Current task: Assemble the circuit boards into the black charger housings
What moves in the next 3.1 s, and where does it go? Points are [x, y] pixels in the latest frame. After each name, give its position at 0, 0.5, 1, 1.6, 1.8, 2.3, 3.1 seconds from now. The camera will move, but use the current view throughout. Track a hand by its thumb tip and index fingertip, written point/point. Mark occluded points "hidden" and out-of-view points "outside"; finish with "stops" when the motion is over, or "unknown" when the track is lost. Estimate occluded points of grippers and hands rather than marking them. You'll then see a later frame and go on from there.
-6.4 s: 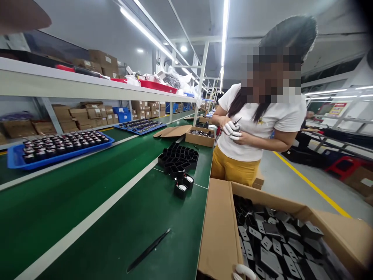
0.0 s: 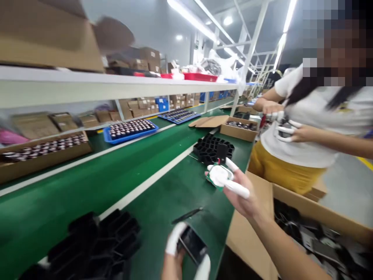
green circuit board with white pad and wired black plug cap: [220, 175] [257, 220] [249, 225] [245, 223] [241, 223] [236, 222] [236, 224]
black charger housing: hidden [238, 223] [239, 228] [235, 229] [233, 228] [234, 228] [235, 233]
right hand: [225, 179]/[217, 155] [274, 248]/[264, 187] [259, 249]/[253, 192] [255, 262]/[244, 195] [248, 258]/[243, 194] [241, 233]/[230, 205] [244, 234]/[229, 214]

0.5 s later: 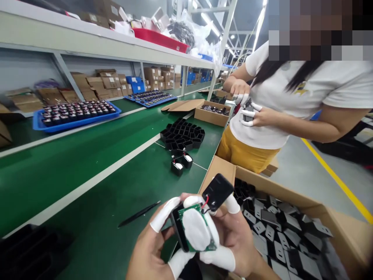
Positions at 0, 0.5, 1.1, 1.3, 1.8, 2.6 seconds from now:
green circuit board with white pad and wired black plug cap: [197, 226] [191, 230] [184, 230] [181, 229] [184, 221] [184, 223]
black charger housing: [180, 229] [179, 235] [175, 236] [174, 234] [180, 229] [181, 235]
left hand: [200, 241]/[179, 203] [194, 241]/[179, 203] [191, 238]/[176, 205] [190, 239]/[176, 206] [194, 241]/[178, 209] [179, 243]/[175, 209]
right hand: [208, 262]/[214, 181] [196, 259]/[204, 186] outside/[189, 193] [183, 271]/[190, 192] [185, 236]/[182, 201] [184, 242]/[176, 214]

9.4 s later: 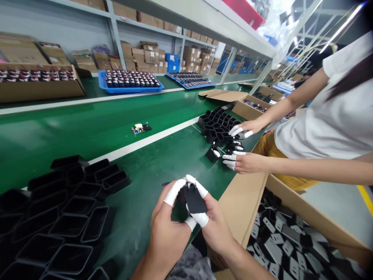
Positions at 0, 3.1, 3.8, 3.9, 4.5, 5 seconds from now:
green circuit board with white pad and wired black plug cap: [192, 198] [196, 149] stops
black charger housing: [185, 203] [193, 154] stops
green circuit board with white pad and wired black plug cap: [140, 128] [149, 209] [196, 208] [209, 202] [207, 207] [200, 232]
black charger housing: hidden hidden [173, 224] [171, 224] [169, 211] [175, 219]
right hand: [187, 209]/[185, 180] [164, 196]/[158, 191] [203, 228]/[200, 181] [217, 216]/[206, 179] [218, 221]/[219, 163] [204, 259]/[230, 175]

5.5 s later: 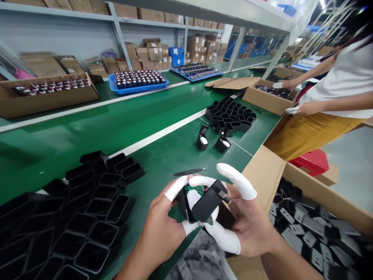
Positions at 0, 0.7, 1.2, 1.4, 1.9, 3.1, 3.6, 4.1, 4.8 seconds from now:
green circuit board with white pad and wired black plug cap: [199, 202] [197, 201] [195, 204] [193, 205] [186, 196] [188, 196] [192, 197] [191, 197] [197, 203]
black charger housing: [186, 205] [185, 205] [184, 208] [183, 208] [183, 203] [187, 204] [192, 206] [192, 207] [195, 210]
left hand: [199, 213]/[193, 178] [198, 212]/[192, 181] [197, 212]/[192, 184] [195, 212]/[191, 183] [201, 209]/[184, 182] [186, 190]/[187, 178] [190, 188]/[191, 176] [190, 187]/[190, 177] [197, 194]/[197, 185]
right hand: [207, 226]/[225, 166] [203, 224]/[216, 168] [206, 228]/[212, 180] [204, 228]/[205, 178] [193, 207]/[190, 176] [194, 192]/[183, 181] [195, 194]/[183, 187] [196, 196]/[183, 188] [209, 212]/[220, 226]

